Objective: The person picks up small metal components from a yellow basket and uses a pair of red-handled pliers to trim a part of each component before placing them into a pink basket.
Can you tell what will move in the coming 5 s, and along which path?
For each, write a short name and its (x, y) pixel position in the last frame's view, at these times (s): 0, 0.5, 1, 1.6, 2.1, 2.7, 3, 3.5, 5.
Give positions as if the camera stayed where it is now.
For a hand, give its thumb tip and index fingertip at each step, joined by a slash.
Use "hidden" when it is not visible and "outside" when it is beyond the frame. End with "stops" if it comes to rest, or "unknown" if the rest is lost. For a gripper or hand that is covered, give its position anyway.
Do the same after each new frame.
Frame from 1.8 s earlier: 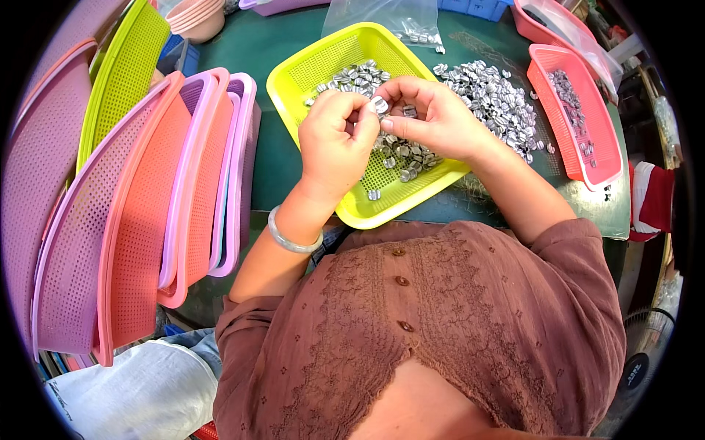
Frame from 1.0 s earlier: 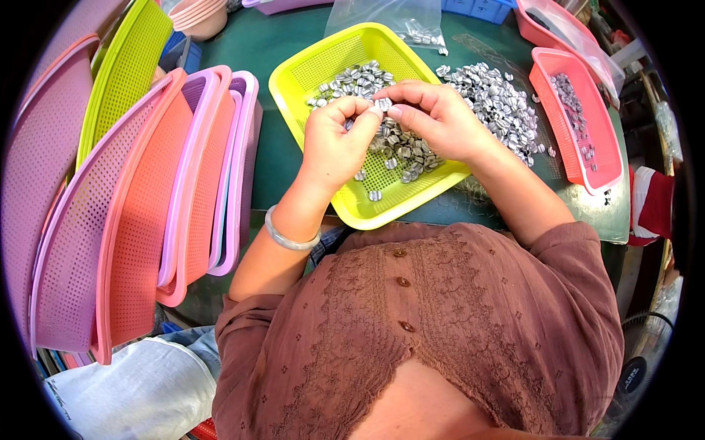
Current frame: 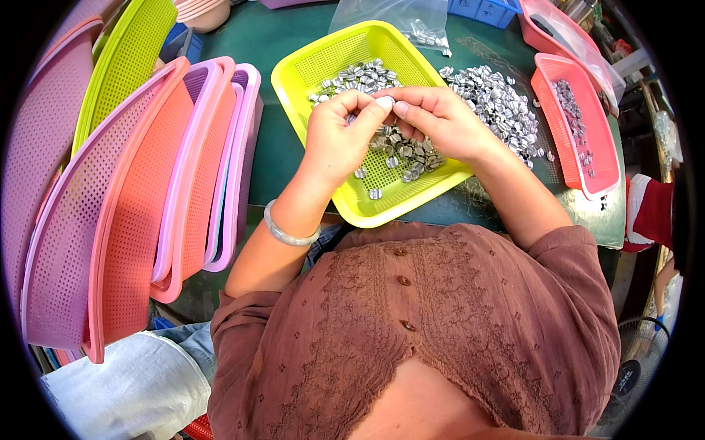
small silver metal component: hidden (357, 124) hidden hidden (364, 134) stops
left hand: (383, 104)/(384, 113) (367, 96)/(374, 93) (387, 103)/(390, 111) unknown
right hand: (397, 112)/(375, 99) (406, 114)/(388, 54) (397, 113)/(391, 55) (400, 113)/(393, 96) (401, 111)/(398, 95) (399, 111)/(400, 95) (399, 110)/(399, 93) (404, 106)/(396, 91) (400, 113)/(402, 100)

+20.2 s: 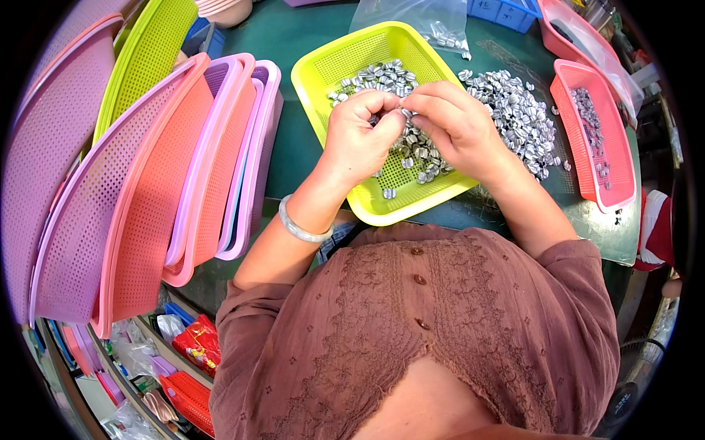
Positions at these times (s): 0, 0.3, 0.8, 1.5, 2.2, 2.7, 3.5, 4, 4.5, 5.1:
small silver metal component: (405, 112) (409, 106) (408, 105) (395, 98) (418, 103) (478, 114) (464, 119) (448, 119) (392, 125) (413, 132)
red-handled pliers: hidden hidden hidden hidden (641, 158) (641, 158) (632, 151) (651, 170) hidden hidden
left hand: (399, 113)/(404, 112) (405, 114)/(414, 115) (398, 107)/(406, 109) (389, 107)/(390, 103) (400, 100)/(408, 104) (469, 109)/(477, 120) (456, 126)/(470, 120) (437, 125)/(456, 121) (376, 118)/(398, 143) (391, 118)/(420, 151)
right hand: (421, 121)/(410, 103) (421, 111)/(412, 97) (424, 106)/(415, 94) (422, 117)/(410, 101) (442, 133)/(440, 119) (622, 150)/(626, 134) (628, 152)/(629, 149) unknown

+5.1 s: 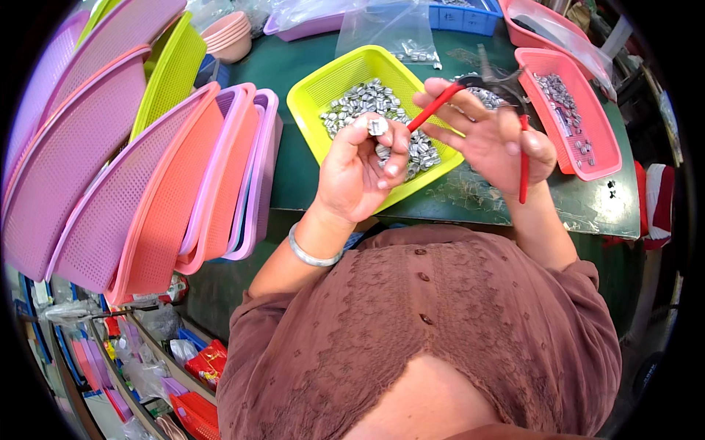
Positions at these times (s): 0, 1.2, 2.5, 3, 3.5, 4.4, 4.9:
small silver metal component: (377, 126) (382, 124) (369, 115) (373, 118) (364, 113) (379, 126) (386, 123)
red-handled pliers: (493, 97) (438, 155) (428, 155) (436, 162) (445, 165) (442, 155) (447, 155)
left hand: (358, 118)/(384, 140) (367, 122)/(388, 123) (360, 116)/(376, 113) (378, 128)/(381, 106) (347, 104)/(371, 91) (363, 110)/(386, 116) (376, 117)/(391, 116)
right hand: (538, 138)/(523, 158) (438, 177)/(450, 183) (414, 167)/(424, 189) (427, 164)/(424, 188) (440, 168)/(435, 191) (432, 170)/(447, 180) (438, 168)/(450, 182)

